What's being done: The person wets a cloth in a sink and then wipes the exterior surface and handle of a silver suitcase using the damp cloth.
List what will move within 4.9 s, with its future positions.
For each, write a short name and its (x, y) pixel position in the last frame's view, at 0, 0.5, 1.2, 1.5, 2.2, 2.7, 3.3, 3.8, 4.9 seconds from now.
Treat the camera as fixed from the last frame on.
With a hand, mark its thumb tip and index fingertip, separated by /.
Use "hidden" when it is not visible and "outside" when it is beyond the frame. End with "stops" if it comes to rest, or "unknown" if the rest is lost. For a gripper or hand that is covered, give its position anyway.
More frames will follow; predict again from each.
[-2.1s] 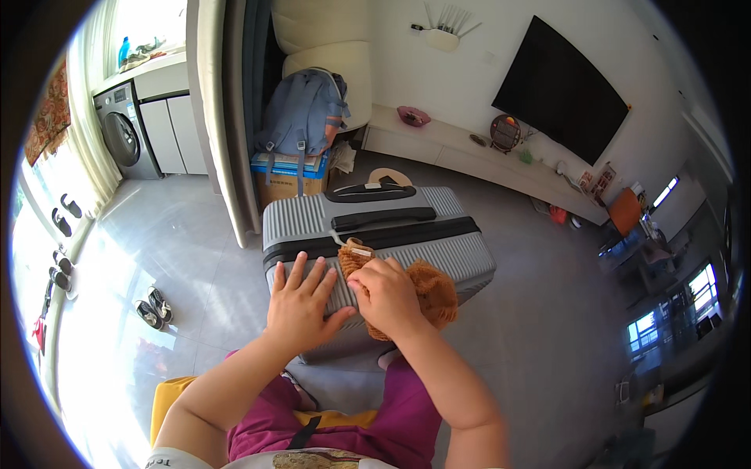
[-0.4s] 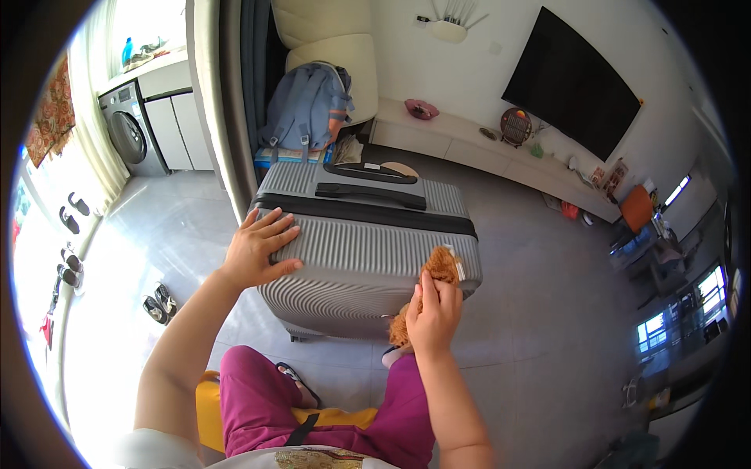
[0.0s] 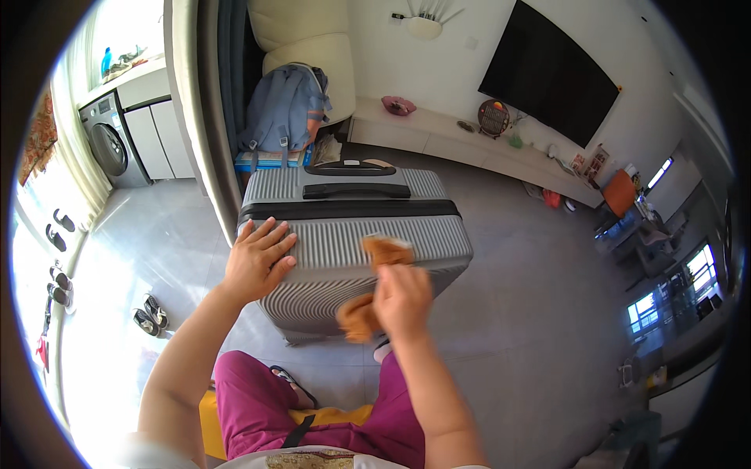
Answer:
silver ribbed suitcase: (354, 238) (365, 234) (339, 231) (319, 235) (327, 238) (337, 242) (347, 243) (351, 248) (351, 237)
orange-brown cloth: (375, 285) (378, 265) (393, 327) (382, 264) (408, 272) (393, 261) (399, 266) (402, 268) (339, 369)
left hand: (289, 260)/(293, 236) (294, 260)/(297, 237) (376, 270)/(359, 214) (349, 317)/(349, 247) (348, 339)/(365, 276) (367, 317)/(379, 266) (357, 334)/(360, 346) (362, 280)/(367, 301) (356, 246)/(343, 237)
right hand: (385, 275)/(382, 271) (382, 265)/(383, 258) (396, 308)/(399, 299) (366, 277)/(367, 267) (397, 250)/(398, 250) (388, 252)/(390, 249) (392, 259)/(395, 253) (401, 261)/(405, 254) (336, 340)/(342, 349)

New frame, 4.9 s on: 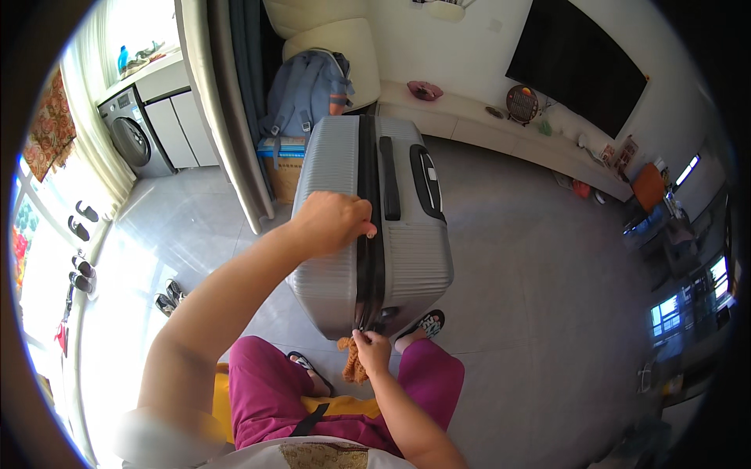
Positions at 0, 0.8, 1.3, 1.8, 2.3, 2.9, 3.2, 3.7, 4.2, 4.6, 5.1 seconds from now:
silver ribbed suitcase: (370, 223) (359, 203) (351, 210) (364, 218) (361, 216) (361, 210) (364, 216) (364, 217) (362, 219) stops
orange-brown cloth: (354, 359) (391, 330) (395, 326) (398, 322) (407, 305) (404, 305) (404, 300) stops
left hand: (372, 232)/(359, 223) (349, 292)/(361, 250) (330, 314)/(357, 267) (336, 307)/(362, 258) (347, 164)/(353, 144) (344, 151)/(342, 147) (350, 171)/(348, 166) (387, 314)/(375, 306) (375, 266)/(388, 279) (383, 327)/(392, 330) (364, 262)/(372, 238)
right hand: (353, 329)/(359, 338) (382, 322)/(386, 304) (386, 315)/(362, 283) (392, 312)/(376, 285) (405, 284)/(412, 260) (405, 284)/(408, 264) (408, 274)/(409, 258) (412, 267)/(412, 252) stops

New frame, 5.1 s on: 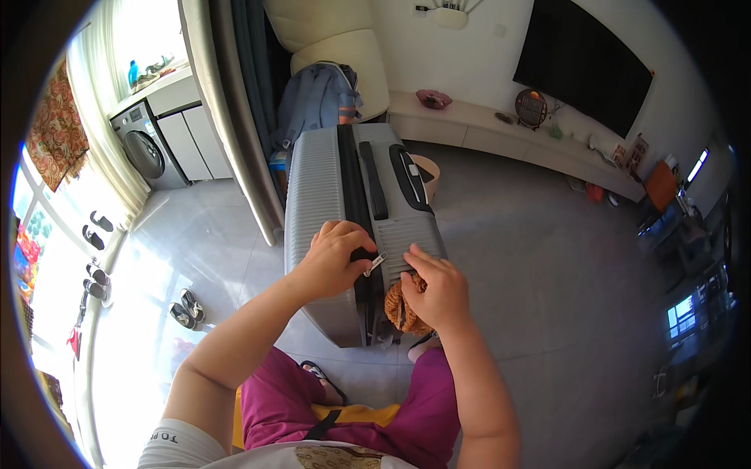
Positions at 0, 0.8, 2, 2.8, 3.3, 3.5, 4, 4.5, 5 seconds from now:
silver ribbed suitcase: (360, 229) (360, 226) (348, 222) (346, 234) (351, 222) (342, 228) (349, 254) stops
orange-brown cloth: (406, 305) (420, 309) (384, 210) (407, 226) (397, 193) (396, 233) (407, 242) (401, 239) (414, 227)
left hand: (365, 268)/(373, 244) (359, 236)/(360, 224) (362, 257)/(352, 227) (363, 297)/(353, 263) (366, 282)/(355, 250) (354, 296)/(346, 263) (353, 334)/(351, 301) (346, 320)/(347, 287) (349, 329)/(350, 296)
right hand: (407, 273)/(408, 256) (410, 283)/(407, 260) (373, 238)/(381, 206) (391, 220)/(393, 207) (396, 199)/(396, 190) (390, 244)/(393, 232) (402, 264)/(400, 251) (397, 262)/(399, 256) (407, 258)/(406, 252)

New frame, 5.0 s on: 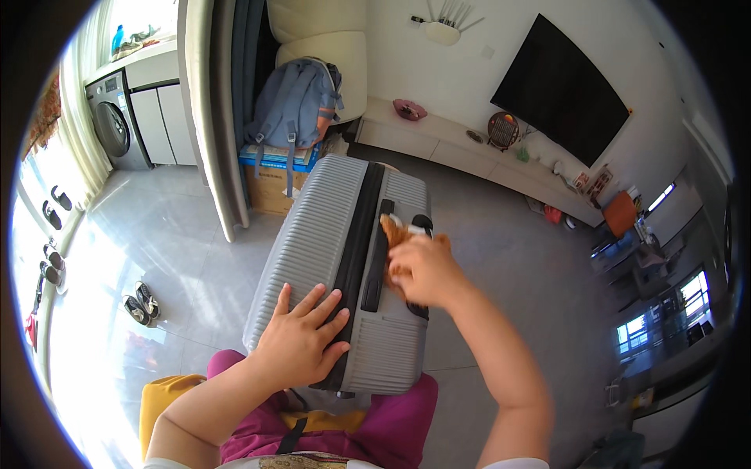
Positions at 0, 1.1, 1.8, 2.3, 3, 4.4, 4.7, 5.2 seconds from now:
silver ribbed suitcase: (346, 273) (366, 280) (379, 293) (382, 290) (496, 231) (606, 293) (622, 304) (640, 323)
orange-brown cloth: (406, 249) (430, 258) (449, 280) (445, 285) (522, 250) (616, 329) (633, 325) (648, 319)
left hand: (343, 348)/(343, 315) (355, 356)/(357, 326) (360, 360)/(365, 334) (369, 340)/(372, 317) (488, 259)/(488, 246) unknown
right hand: (396, 278)/(396, 272) (425, 252)/(425, 244) (439, 275)/(439, 267) (435, 283)/(434, 275) (515, 259)/(515, 258) (614, 329)/(615, 327) (628, 321)/(630, 319) (646, 323)/(648, 319)

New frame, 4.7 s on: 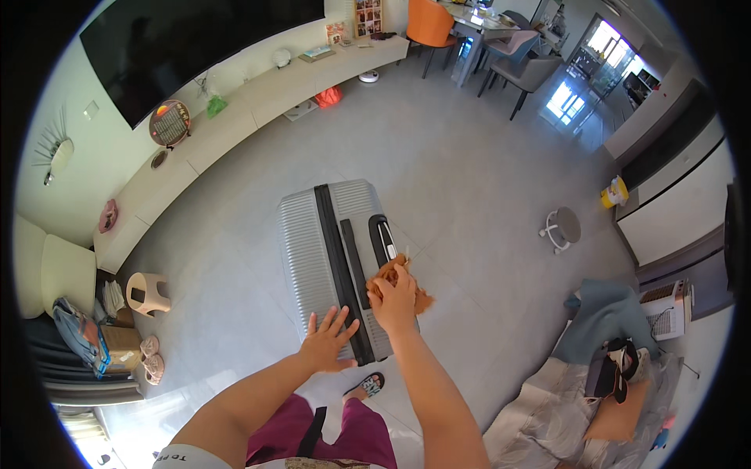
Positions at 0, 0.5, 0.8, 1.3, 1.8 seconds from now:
silver ribbed suitcase: (343, 270) (465, 220) (502, 201) (539, 176) (546, 156)
orange-brown cloth: (397, 287) (486, 196) (528, 226) (551, 177) (561, 152)
left hand: (352, 365)/(353, 325) (463, 303)/(465, 269) (509, 267)/(504, 242) (548, 230)/(533, 206) (568, 204)/(551, 185)
right hand: (374, 294)/(378, 285) (485, 207)/(488, 195) (529, 239)/(528, 233) (549, 180)/(546, 170) (554, 159)/(554, 150)

